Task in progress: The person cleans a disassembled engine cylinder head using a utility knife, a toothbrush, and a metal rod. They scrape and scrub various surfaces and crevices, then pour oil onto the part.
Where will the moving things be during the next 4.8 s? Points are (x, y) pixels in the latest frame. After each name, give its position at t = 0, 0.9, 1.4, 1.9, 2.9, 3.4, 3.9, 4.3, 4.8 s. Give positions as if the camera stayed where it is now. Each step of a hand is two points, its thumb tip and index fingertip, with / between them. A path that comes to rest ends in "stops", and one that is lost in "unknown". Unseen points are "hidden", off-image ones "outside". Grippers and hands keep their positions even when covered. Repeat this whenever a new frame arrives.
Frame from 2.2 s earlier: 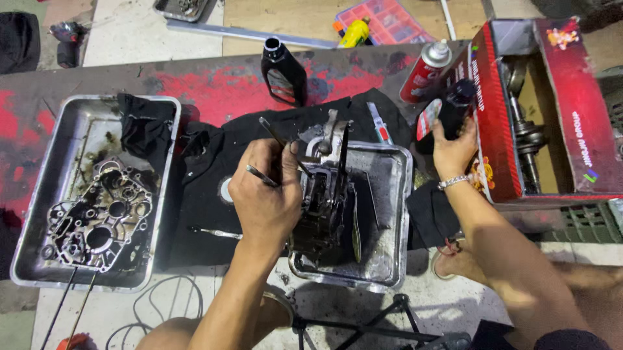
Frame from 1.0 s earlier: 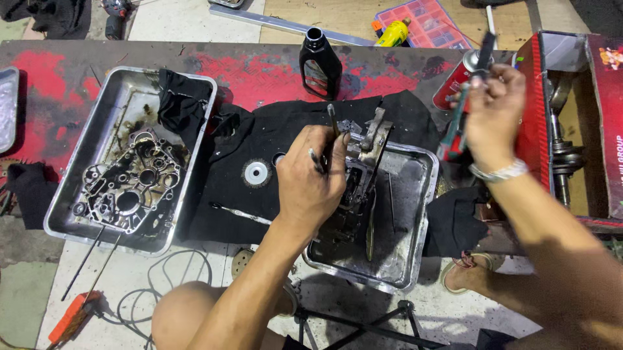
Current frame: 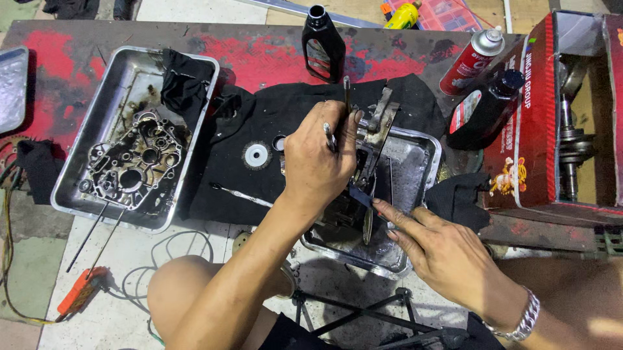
teal and red utility knife: (394, 223) (421, 222) (423, 215) (421, 221) (440, 220) (445, 203) (441, 220) (442, 211) (458, 202)
left hand: (358, 113)/(346, 116) (361, 116)/(352, 115) (360, 112)/(351, 111) (361, 111)/(353, 112) (361, 116)/(350, 117) (374, 132)/(369, 118) (375, 129)/(370, 118) (375, 132)/(372, 119) (377, 126)/(376, 112)
right hand: (390, 238)/(373, 194) (393, 230)/(375, 191) (389, 224)/(375, 188) (389, 226)/(374, 187) (399, 215)/(387, 186) (401, 192)/(403, 194) (384, 213)/(398, 206) (385, 207)/(399, 195) (391, 204)/(406, 192)

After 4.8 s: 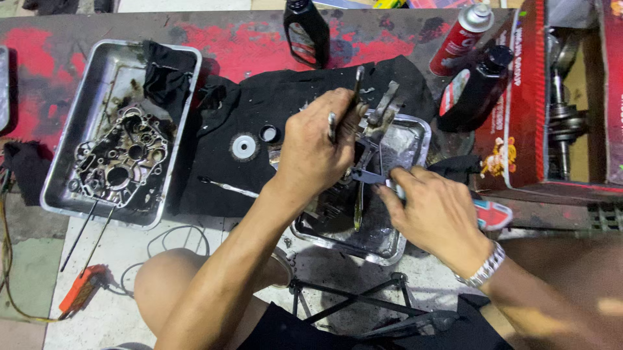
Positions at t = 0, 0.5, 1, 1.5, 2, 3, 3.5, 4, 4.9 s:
teal and red utility knife: (428, 196) (430, 203) (433, 193) (425, 208) (427, 205) (426, 202) (442, 187) (438, 189) (420, 234)
left hand: (358, 113)/(356, 98) (373, 129)/(370, 112) (366, 130)/(364, 112) (370, 136)/(370, 119) (367, 135)/(364, 118) (366, 136)/(362, 121) (367, 141)/(362, 123) (366, 136)/(360, 123) (354, 123)/(347, 110)
right hand: (381, 193)/(396, 180) (384, 195)/(395, 186) (395, 186)/(406, 176) (378, 206)/(392, 199) (384, 201)/(395, 186) (384, 195)/(390, 184) (397, 187)/(406, 183) (397, 183)/(407, 172) (400, 203)/(388, 182)

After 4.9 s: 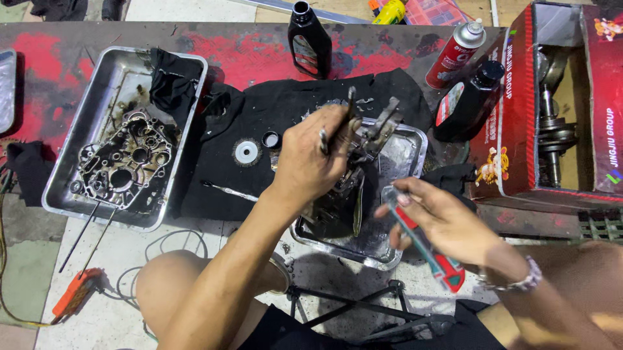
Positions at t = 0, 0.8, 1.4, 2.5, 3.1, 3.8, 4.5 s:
teal and red utility knife: (417, 233) (387, 238) (375, 225) (388, 224) (378, 221) (384, 218) (403, 218)
left hand: (355, 127)/(349, 115) (349, 130)/(346, 115) (348, 127)/(342, 118) (343, 127)/(335, 124) (347, 126)/(338, 120) (349, 124)/(342, 114) (354, 129)/(346, 118)
right hand: (398, 203)/(385, 185) (381, 231)/(391, 191) (366, 213)/(374, 182) (380, 220)/(379, 179) (364, 217)/(368, 177) (371, 212)/(374, 173) (383, 211)/(378, 173)

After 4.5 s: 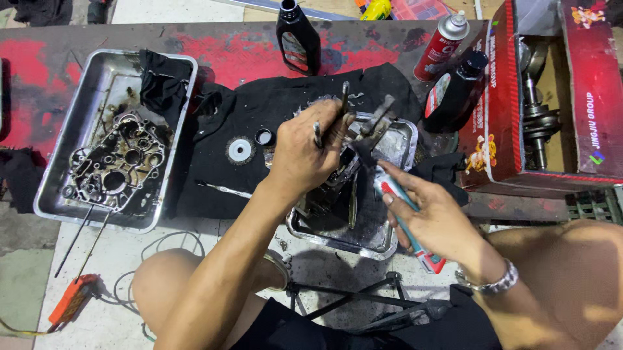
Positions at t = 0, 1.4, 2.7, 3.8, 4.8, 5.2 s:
teal and red utility knife: (399, 208) (399, 215) (407, 218) (385, 230) (376, 243) (380, 238)
left hand: (351, 120)/(343, 109) (356, 121)/(348, 109) (335, 97)/(327, 98) (347, 105)/(339, 102) (342, 101)/(333, 102) (331, 98)/(324, 76)
right hand: (379, 201)/(374, 165) (386, 213)/(375, 179) (398, 217)/(390, 179) (365, 223)/(357, 185) (358, 230)/(354, 192) (368, 232)/(369, 192)

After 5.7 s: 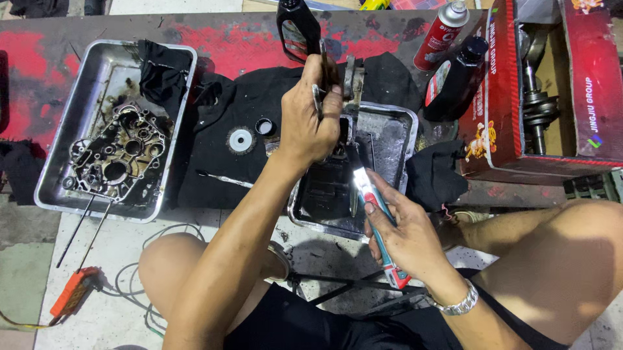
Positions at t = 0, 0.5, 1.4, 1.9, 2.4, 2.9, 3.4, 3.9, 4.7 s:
teal and red utility knife: (376, 216) (375, 216) (365, 247) (380, 206) (366, 212) (379, 214) (368, 208) (370, 207) (382, 211)
left hand: (334, 84)/(333, 67) (331, 95)/(335, 82) (325, 89)/(322, 65) (330, 97)/(329, 72) (333, 99)/(331, 76) (336, 98)/(329, 71) (326, 95)/(319, 69) (353, 93)/(319, 77) (356, 81)/(317, 78)
right hand: (365, 210)/(365, 173) (362, 212)/(360, 175) (352, 243)/(348, 199) (366, 198)/(369, 163) (353, 208)/(356, 172) (365, 208)/(367, 171) (352, 201)/(357, 165) (359, 207)/(360, 167) (372, 215)/(381, 174)

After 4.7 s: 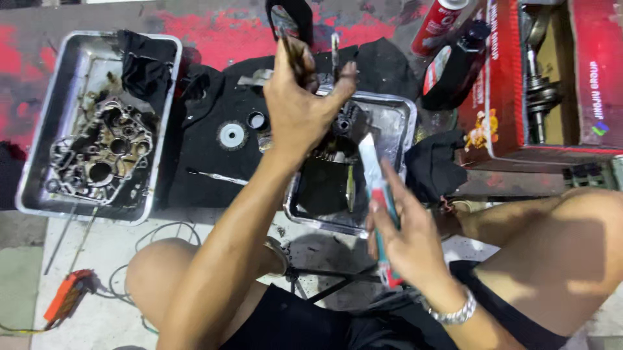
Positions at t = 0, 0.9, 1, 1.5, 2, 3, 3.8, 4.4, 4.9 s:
metal engine casing with long studs: (321, 124) (313, 115) (314, 116) (322, 121) (334, 124) (336, 131) (336, 130) (340, 131) (352, 129)
teal and red utility knife: (380, 206) (365, 179) (358, 174) (400, 167) (411, 170) (432, 176) (429, 172) (409, 189) (509, 159)
left hand: (352, 69)/(310, 66) (344, 78)/(323, 80) (345, 79)/(323, 81) (342, 88)/(323, 79) (360, 112)/(345, 88) (352, 122)/(339, 87) (365, 127)/(345, 100) (368, 130)/(350, 97) (381, 141)/(359, 112)
right hand: (369, 210)/(379, 167) (351, 169)/(358, 133) (347, 169)/(356, 132) (386, 179)/(375, 143) (400, 180)/(384, 149) (419, 177)/(406, 143) (422, 168)/(416, 153) (392, 194)/(379, 164) (471, 143)/(466, 122)

